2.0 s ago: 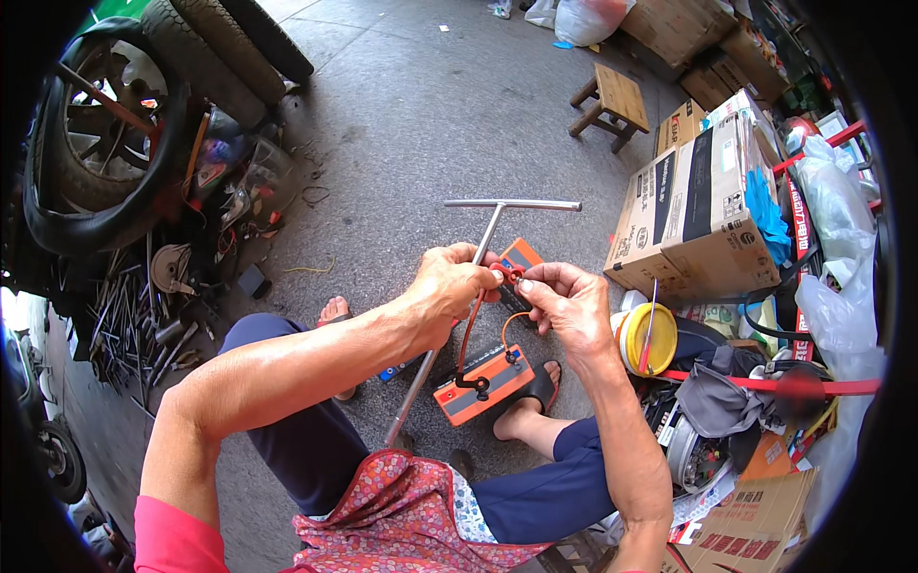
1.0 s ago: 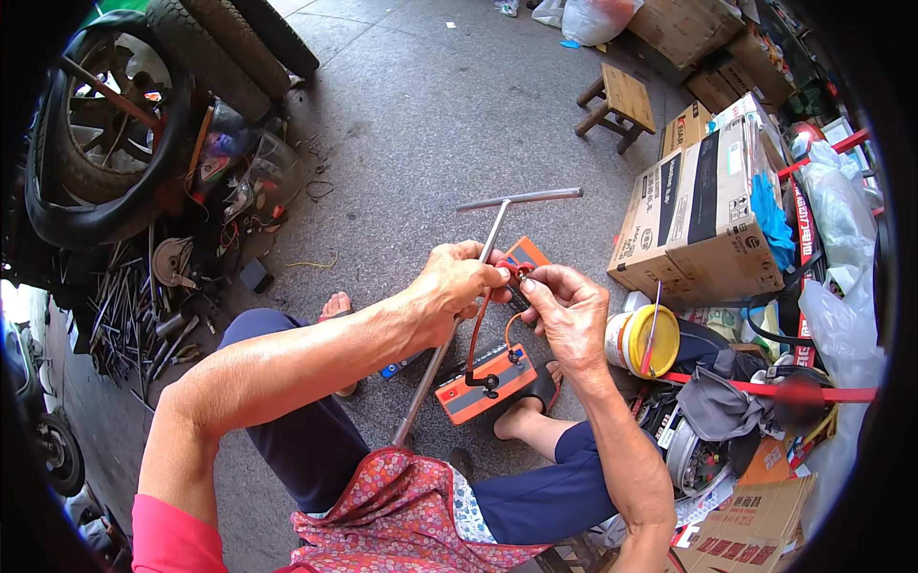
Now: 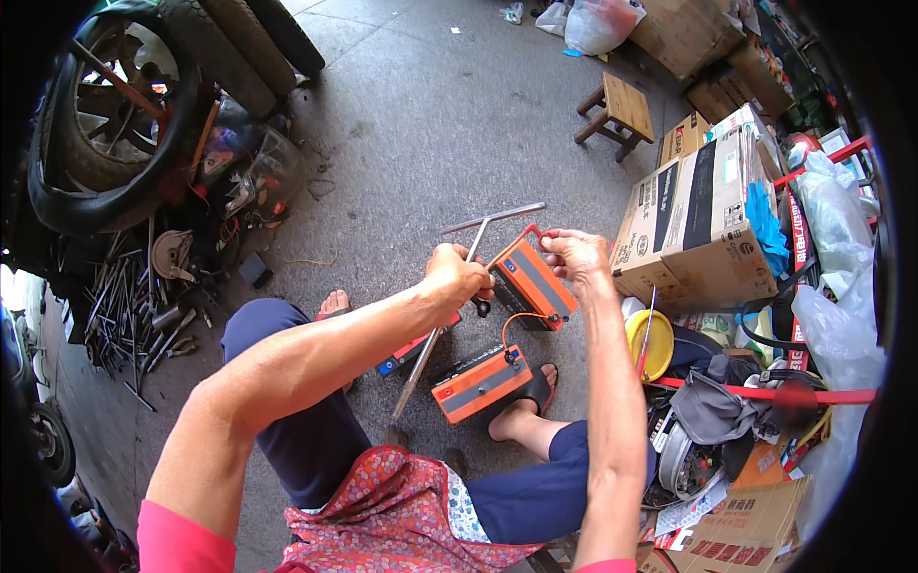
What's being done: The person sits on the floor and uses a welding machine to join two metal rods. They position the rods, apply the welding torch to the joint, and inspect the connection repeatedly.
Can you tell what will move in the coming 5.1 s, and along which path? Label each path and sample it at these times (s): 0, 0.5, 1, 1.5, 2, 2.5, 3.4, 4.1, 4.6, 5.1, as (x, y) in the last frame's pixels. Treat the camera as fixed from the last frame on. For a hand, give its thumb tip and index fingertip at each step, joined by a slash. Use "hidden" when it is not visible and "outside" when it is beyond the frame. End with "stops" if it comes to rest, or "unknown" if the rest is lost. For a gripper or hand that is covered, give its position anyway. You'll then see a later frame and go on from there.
short red battery cable with terminal caps: (499, 256) (492, 272) stops
left hand: (491, 278)/(482, 266) (471, 284)/(467, 279) (461, 284)/(457, 279) (465, 286)/(461, 279) (465, 289)/(463, 282) (461, 286)/(459, 281) stops
right hand: (544, 240)/(545, 233) (521, 272)/(523, 269) (520, 274)/(523, 268) (521, 271)/(524, 268) (521, 270)/(530, 272) (522, 269)/(522, 271) (525, 268)/(529, 276) (519, 264)/(518, 283) (526, 268)/(529, 278) (526, 268)/(531, 280)

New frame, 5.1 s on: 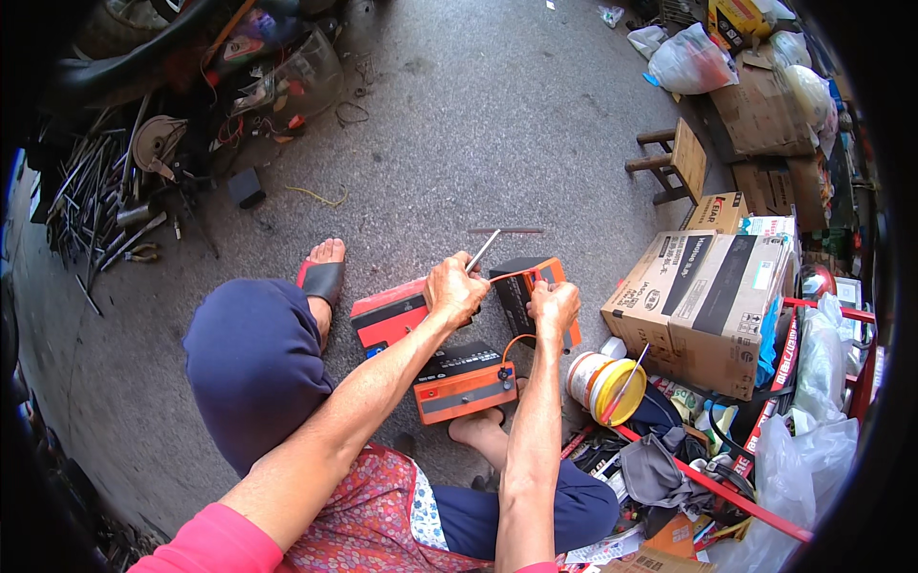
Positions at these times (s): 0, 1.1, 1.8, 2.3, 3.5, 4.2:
metal T-handle socket wrench: (468, 271) (472, 275) (476, 280) (484, 279) (476, 282) (475, 286)
left hand: (479, 279)/(473, 270) (485, 280)/(478, 272) (485, 283)/(481, 273) (498, 282)/(494, 276) (486, 285)/(482, 273) (487, 286)/(483, 274)

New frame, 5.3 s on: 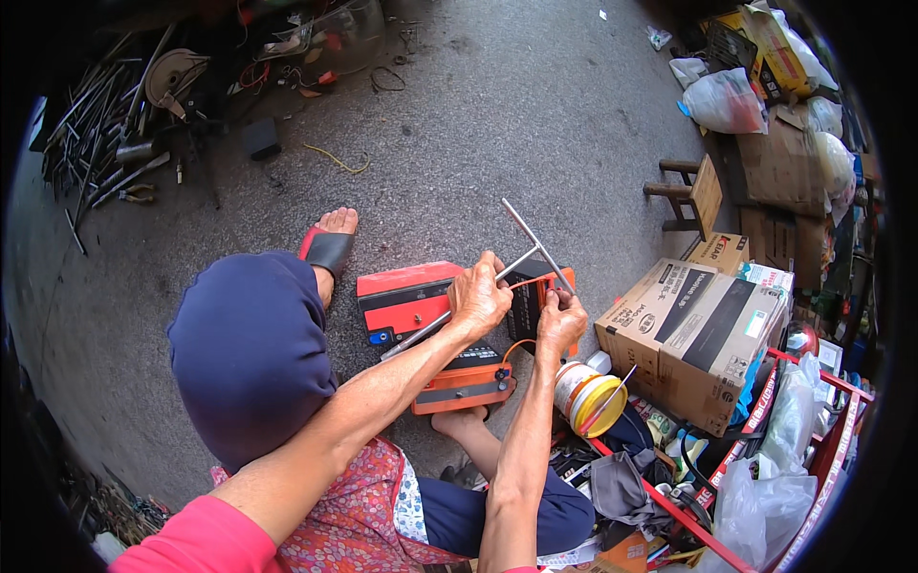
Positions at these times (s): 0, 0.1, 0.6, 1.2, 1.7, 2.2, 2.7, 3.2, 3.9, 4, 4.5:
metal T-handle socket wrench: (488, 285) (486, 285) (488, 285) (486, 285) (485, 273) (484, 274) (486, 277) (432, 272) (437, 291) (439, 290) (445, 289)
left hand: (502, 284)/(497, 271) (502, 283)/(497, 271) (501, 284)/(497, 271) (501, 284)/(497, 272) (500, 273)/(487, 257) (497, 272)/(488, 251) (500, 275)/(491, 256) (435, 276)/(428, 259) (443, 296)/(429, 292) (444, 298)/(429, 295) (488, 301)/(479, 292)

